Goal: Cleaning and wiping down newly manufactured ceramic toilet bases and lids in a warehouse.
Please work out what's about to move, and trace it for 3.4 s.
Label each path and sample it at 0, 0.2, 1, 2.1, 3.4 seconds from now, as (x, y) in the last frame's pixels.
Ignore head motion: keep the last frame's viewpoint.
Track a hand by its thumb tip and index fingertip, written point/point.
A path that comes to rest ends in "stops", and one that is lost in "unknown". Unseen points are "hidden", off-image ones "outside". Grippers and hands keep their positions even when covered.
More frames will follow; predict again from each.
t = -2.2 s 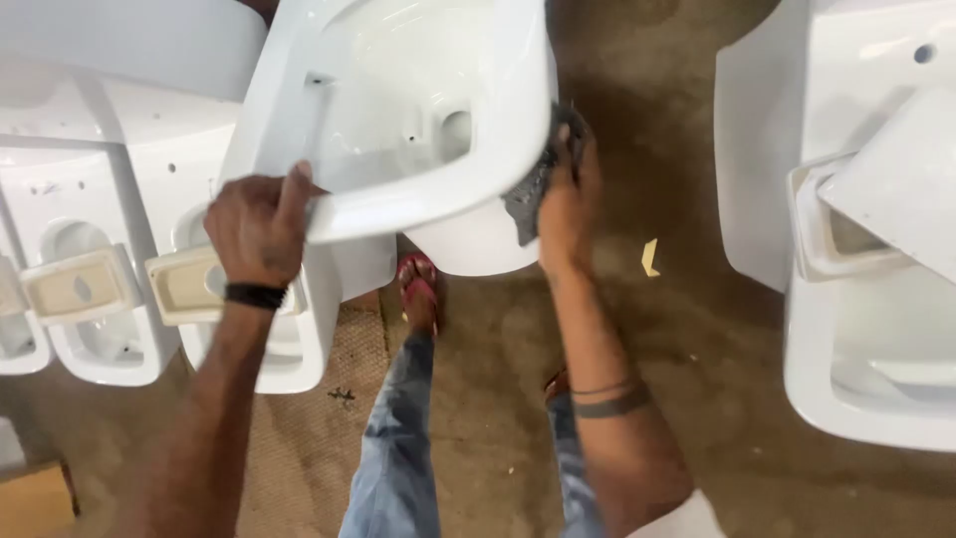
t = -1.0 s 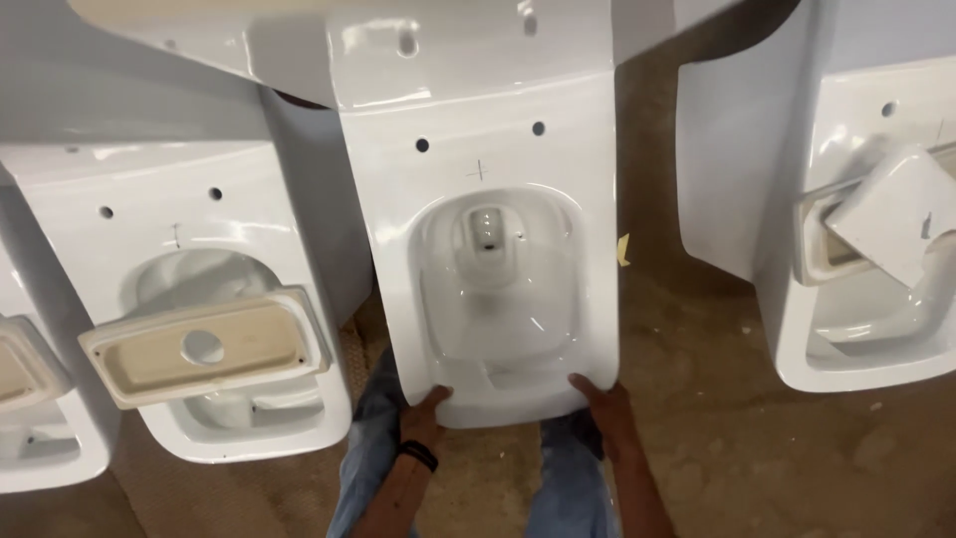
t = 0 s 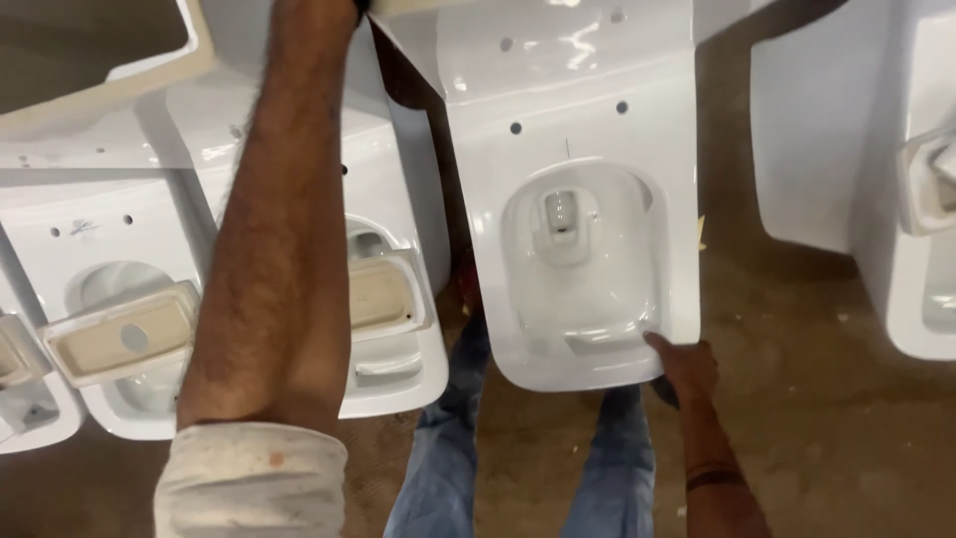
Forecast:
dark gray cloth: (665, 392) (672, 397) (657, 413) outside (643, 376)
rectangular ceramic tank lid: (934, 179) (934, 179) (934, 179) outside (600, 309)
notched white ceramic plate: (944, 161) (944, 161) (944, 161) outside (550, 322)
right hand: (643, 340)/(694, 354) (649, 343)/(688, 349) (666, 373)/(671, 370) outside (648, 323)/(639, 334)

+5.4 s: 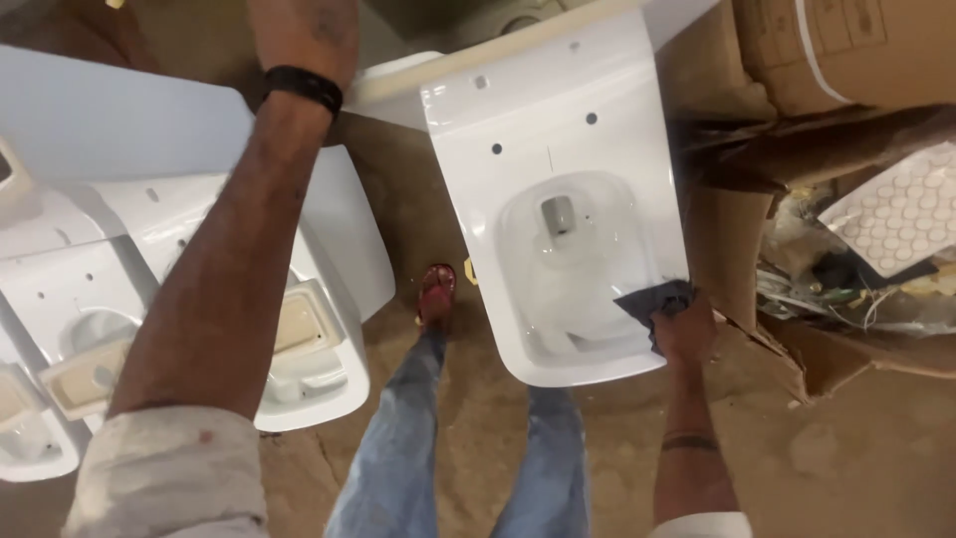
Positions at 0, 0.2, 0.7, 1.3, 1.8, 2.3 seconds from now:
white ceramic one-piece toilet: (553, 179) (544, 181) (545, 180) (499, 156) (490, 101) (469, 91)
dark gray cloth: (657, 306) (618, 327) (609, 332) (612, 302) (607, 215) (549, 149)
right hand: (650, 310)/(690, 288) (633, 314)/(671, 300) (596, 337)/(636, 326) (615, 309)/(652, 280) (605, 229)/(653, 182) (539, 162)/(585, 96)

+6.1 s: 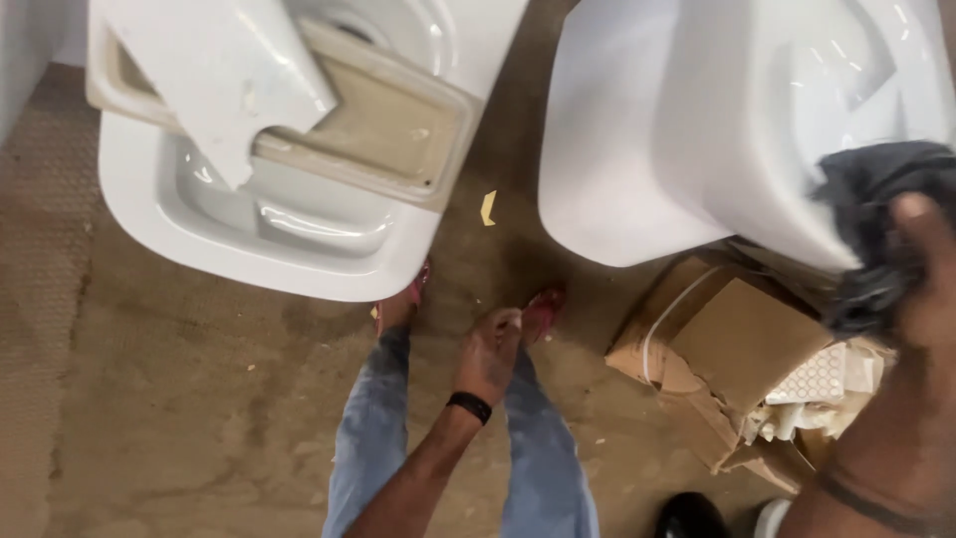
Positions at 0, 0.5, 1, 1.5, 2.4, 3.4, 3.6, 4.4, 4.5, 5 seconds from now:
white ceramic one-piece toilet: hidden (749, 113) (750, 112) (678, 127) (577, 200) (590, 212) (598, 193) (593, 184) (591, 190) (585, 190)
dark gray cloth: hidden (805, 242) (824, 294) (693, 350) hidden (502, 315) (525, 305) (496, 306) (488, 302) (517, 253)
left hand: (513, 319)/(512, 310) (708, 159)/(652, 64) (700, 176)/(596, 112) (506, 222)/(532, 227) (450, 296)/(446, 309) (407, 297)/(409, 307) (442, 286)/(426, 299) (454, 283)/(428, 288) (430, 273)/(413, 282) (412, 294)/(400, 303)

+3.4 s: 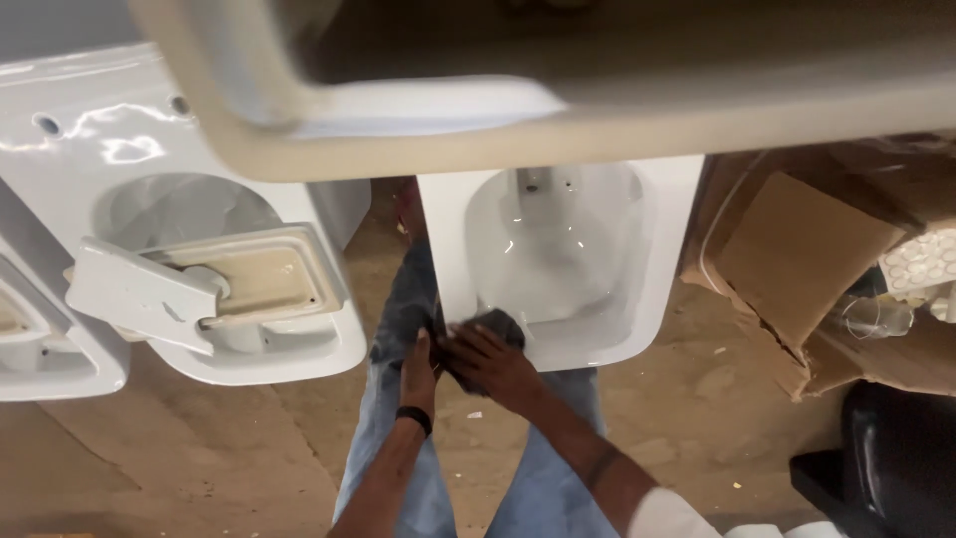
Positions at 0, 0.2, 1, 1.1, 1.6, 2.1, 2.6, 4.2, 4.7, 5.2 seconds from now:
white ceramic one-piece toilet: (553, 194) (549, 174) (540, 166) (544, 171) (542, 168) (542, 168) (542, 168) (614, 337) (686, 402) (660, 440)
dark gray cloth: (485, 341) (501, 328) (484, 328) (477, 325) (503, 258) (517, 238) (873, 231) outside hidden hidden
left hand: (417, 334)/(433, 333) (433, 323)/(436, 329) (438, 321)/(430, 322) (413, 322)/(417, 321) (412, 338)/(417, 339) (408, 338)/(412, 340) (459, 23)/outside outside outside outside
right hand: (466, 376)/(444, 357) (524, 334)/(515, 313) (470, 381)/(481, 336) (463, 364)/(462, 324) (507, 299)/(499, 262) (508, 278)/(504, 251) (749, 299)/(826, 261) outside unknown

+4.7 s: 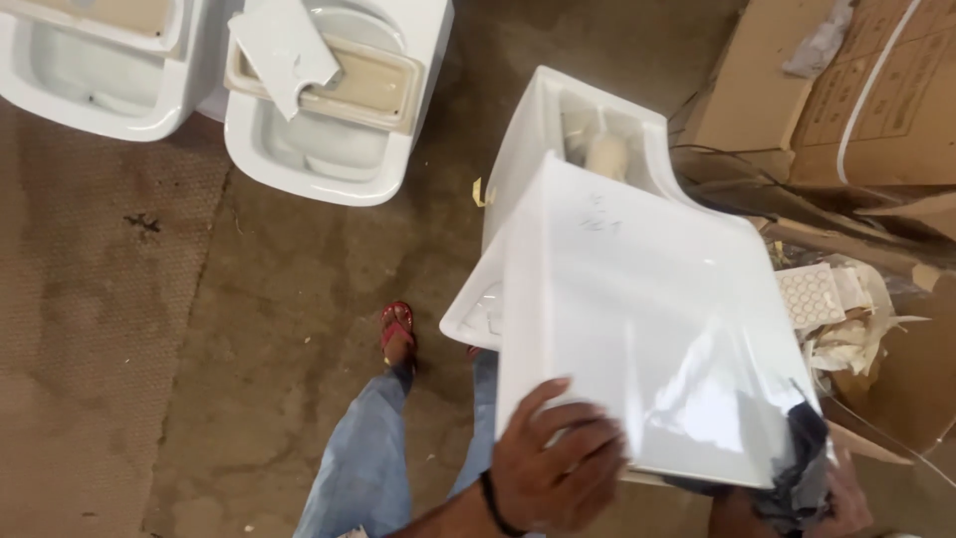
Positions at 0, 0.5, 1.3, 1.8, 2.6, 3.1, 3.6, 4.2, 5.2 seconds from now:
white ceramic one-piece toilet: (612, 284) (594, 275) (478, 243) (550, 248) (579, 88) (572, 35) (553, 59) stops
dark gray cloth: hidden hidden (598, 384) (702, 389) outside outside (744, 16) (447, 251) (310, 195)
notched white ceramic plate: (284, 52) (284, 52) (284, 52) (284, 52) (284, 52) (284, 52) (284, 52) (284, 52) (295, 85)
left hand: (615, 459)/(619, 444) (548, 385)/(555, 374) (311, 317)/(323, 325) (476, 384)/(467, 366) unknown

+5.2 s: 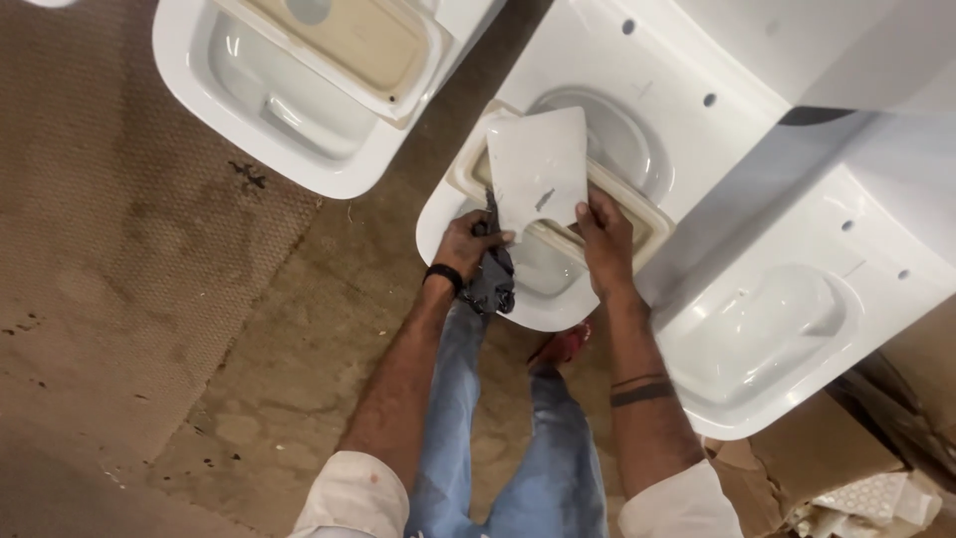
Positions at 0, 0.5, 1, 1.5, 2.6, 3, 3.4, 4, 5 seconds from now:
dark gray cloth: (490, 272) (476, 462) outside outside hidden hidden hidden hidden hidden
notched white ceramic plate: (538, 167) (542, 356) outside outside hidden hidden hidden hidden hidden
left hand: (510, 234)/(498, 226) (510, 431)/(501, 391) outside outside unknown
right hand: (578, 205)/(576, 192) (608, 370)/(611, 344) (546, 453)/(545, 406) outside/(58, 474) unknown

